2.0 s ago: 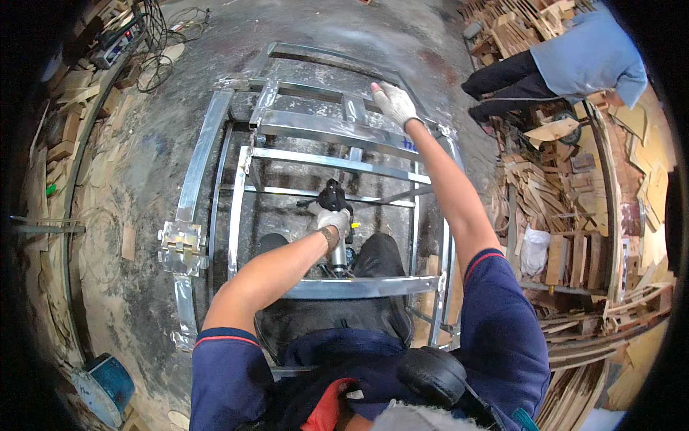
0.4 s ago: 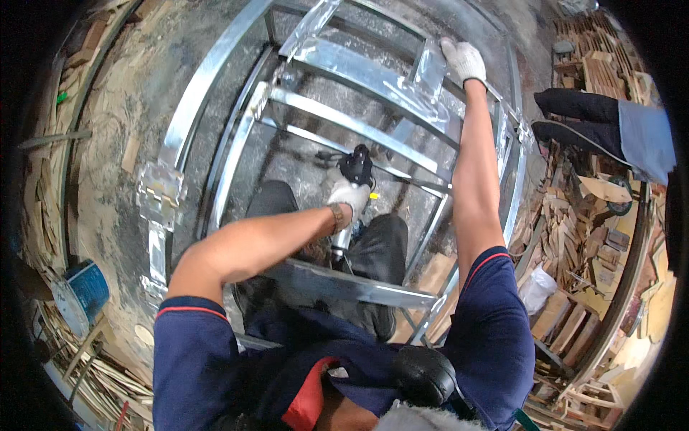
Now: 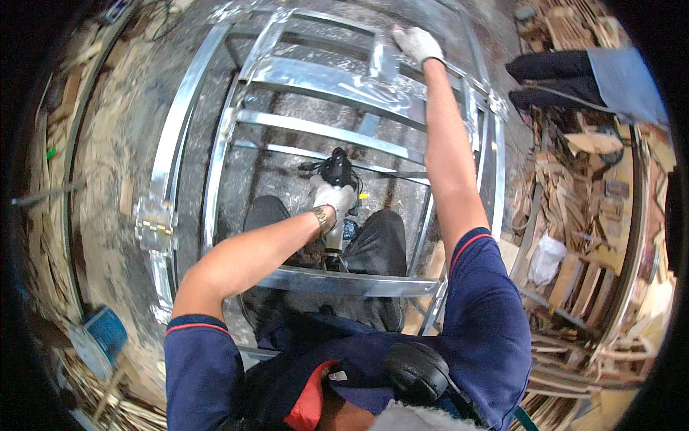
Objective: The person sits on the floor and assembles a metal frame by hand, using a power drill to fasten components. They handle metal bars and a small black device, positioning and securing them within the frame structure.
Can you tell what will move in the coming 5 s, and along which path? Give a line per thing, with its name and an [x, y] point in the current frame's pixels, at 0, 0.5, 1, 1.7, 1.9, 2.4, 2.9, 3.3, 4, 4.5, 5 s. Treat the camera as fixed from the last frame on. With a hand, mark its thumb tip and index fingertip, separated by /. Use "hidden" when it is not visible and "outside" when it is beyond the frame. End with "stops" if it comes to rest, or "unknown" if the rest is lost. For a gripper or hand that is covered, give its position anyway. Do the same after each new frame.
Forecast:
black and silver linear actuator: [337, 192] [336, 189] [335, 188] [324, 221] [321, 224] [330, 241] [308, 213] [320, 170] [315, 178] [314, 194] [314, 207]
welded metal frame marked 504: [334, 133] [331, 137] [341, 122] [329, 124] [318, 126] [318, 120] [363, 119] stops
left hand: [348, 190]/[337, 187] [347, 188]/[332, 181] [351, 188]/[344, 190] [334, 221]/[331, 225] [336, 224]/[331, 225] [337, 174]/[324, 168] [323, 222]/[317, 221] [324, 180]/[326, 177] [327, 192]/[325, 192] [361, 200]/[356, 177] [336, 96]/[310, 53]
right hand: [391, 27]/[406, 38] [381, 27]/[400, 44] [392, 21]/[411, 37] [391, 20]/[402, 35] [388, 23]/[397, 33] [391, 20]/[399, 23] [403, 221]/[418, 202] [411, 321]/[419, 311] [417, 316]/[421, 304] [490, 309]/[494, 293] [519, 154]/[517, 163]

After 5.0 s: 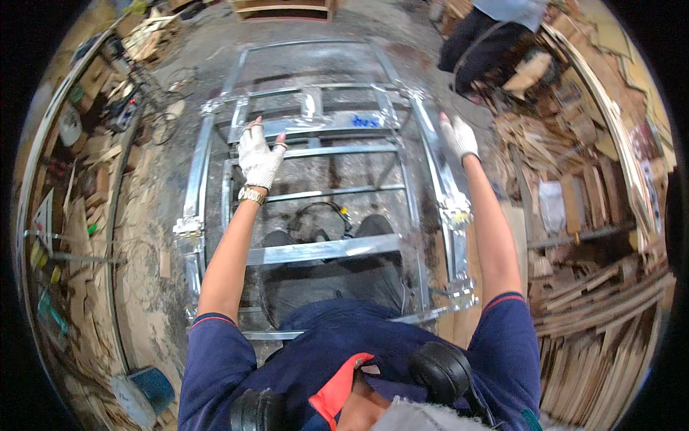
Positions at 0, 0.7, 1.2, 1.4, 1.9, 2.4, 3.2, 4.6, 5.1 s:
black and silver linear actuator: [321, 237] [321, 237] [321, 237] [321, 237] [321, 237] [321, 237] [321, 237] [321, 237] [322, 197]
left hand: [285, 138]/[261, 118] [323, 227]/[308, 236] [340, 246]/[314, 238] [342, 232]/[319, 229] [326, 220]/[313, 228] [322, 225]/[314, 233] [320, 217]/[313, 226] [325, 215]/[322, 223] [329, 204]/[330, 211]
right hand: [442, 117]/[452, 127] [382, 181]/[391, 165] [351, 207]/[358, 206] [342, 135]/[351, 140] [288, 65]/[305, 66] [296, 83]/[312, 88] [296, 79]/[309, 82] [350, 215]/[365, 218] [353, 214]/[367, 222]

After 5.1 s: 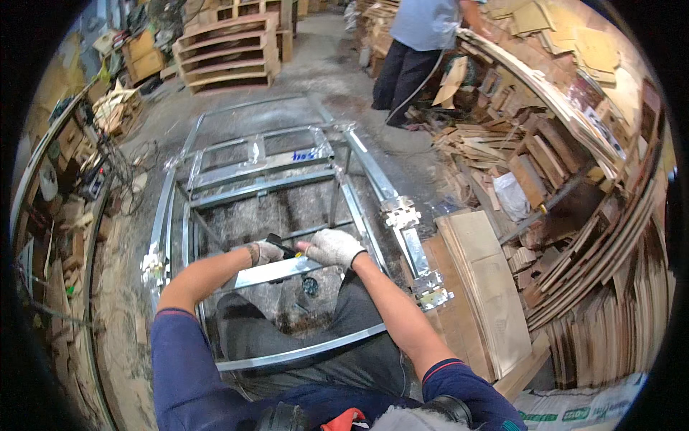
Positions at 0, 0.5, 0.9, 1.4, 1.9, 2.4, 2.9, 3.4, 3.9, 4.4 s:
black and silver linear actuator: [279, 247] [273, 232] stops
small metal bolt: hidden hidden [298, 307] [298, 307] [298, 307] [298, 307] [298, 307] [303, 302] [307, 318] [317, 354]
left hand: [287, 252]/[289, 259] [287, 233]/[287, 236] [289, 234]/[288, 237] [291, 229]/[290, 233] [293, 230]/[295, 234] [295, 228]/[293, 233] [292, 225]/[292, 230] [292, 231]/[290, 234] stops
right hand: [301, 245]/[319, 253] [306, 243]/[328, 250] [310, 240]/[330, 247] [311, 236]/[328, 243] [335, 98]/[297, 99] [388, 313]/[363, 325] [297, 332]/[302, 333] [301, 311]/[305, 306] [310, 329]/[316, 319] [313, 360]/[317, 352]

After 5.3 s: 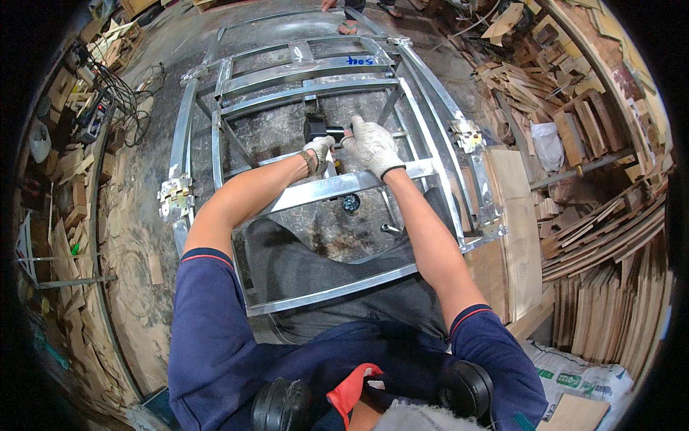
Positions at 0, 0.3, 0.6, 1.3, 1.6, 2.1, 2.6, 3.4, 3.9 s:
black and silver linear actuator: [321, 141] [319, 144] [318, 144] [314, 146] [310, 153] [305, 161] [305, 153] stops
left hand: [334, 144]/[332, 147] [333, 142]/[331, 147] [332, 143]/[331, 147] [327, 147]/[330, 152] [326, 155]/[330, 158] [320, 161]/[323, 166] stops
right hand: [346, 134]/[356, 128] [345, 140]/[354, 136] [343, 147]/[351, 143] [340, 159]/[347, 160] [337, 164]/[344, 164] [329, 163]/[328, 157] [324, 162]/[325, 155] unknown

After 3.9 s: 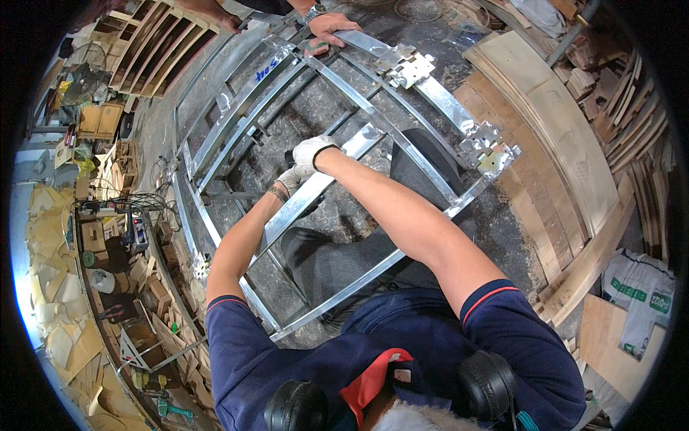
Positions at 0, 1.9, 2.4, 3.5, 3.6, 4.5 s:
black and silver linear actuator: [293, 166] [295, 156] [292, 154] [290, 155] [289, 157] [296, 151]
left hand: [310, 167]/[317, 163] [303, 152]/[306, 154] [301, 152]/[304, 153] [300, 147]/[305, 146] [301, 150]/[304, 149] [303, 143]/[306, 147]
right hand: [300, 172]/[304, 162] [306, 166]/[320, 156] [306, 164]/[319, 154] [306, 166]/[307, 159] [308, 167]/[309, 159] [306, 150]/[320, 142]

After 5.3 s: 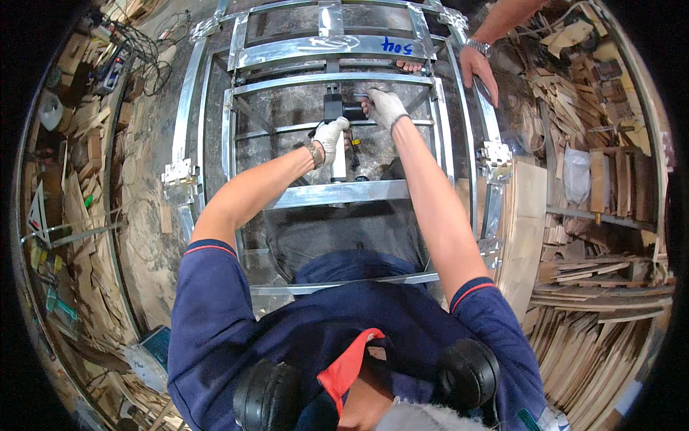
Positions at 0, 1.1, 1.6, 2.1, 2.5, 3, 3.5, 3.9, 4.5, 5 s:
black and silver linear actuator: [336, 123] [331, 124] [330, 123] [330, 124] [329, 124] [330, 123] [329, 124] [328, 126] [342, 126] [356, 125]
small metal bolt: [362, 97] [341, 92] [338, 91] [338, 92] hidden hidden hidden hidden hidden hidden
left hand: [348, 123]/[345, 128] [343, 126]/[339, 131] [341, 126]/[339, 130] [341, 126]/[340, 130] [341, 127]/[339, 130] [343, 126]/[341, 130] [342, 128]/[339, 131] [342, 128]/[339, 132] [355, 125]/[352, 132] [363, 120]/[358, 131]
right hand: [366, 90]/[363, 92] [336, 88]/[341, 87] [342, 87]/[341, 95] [336, 83]/[336, 93] [337, 86]/[344, 90] [336, 84]/[342, 84] [336, 88]/[342, 89] [333, 87]/[337, 88] [340, 67]/[344, 61] [347, 67]/[349, 59]

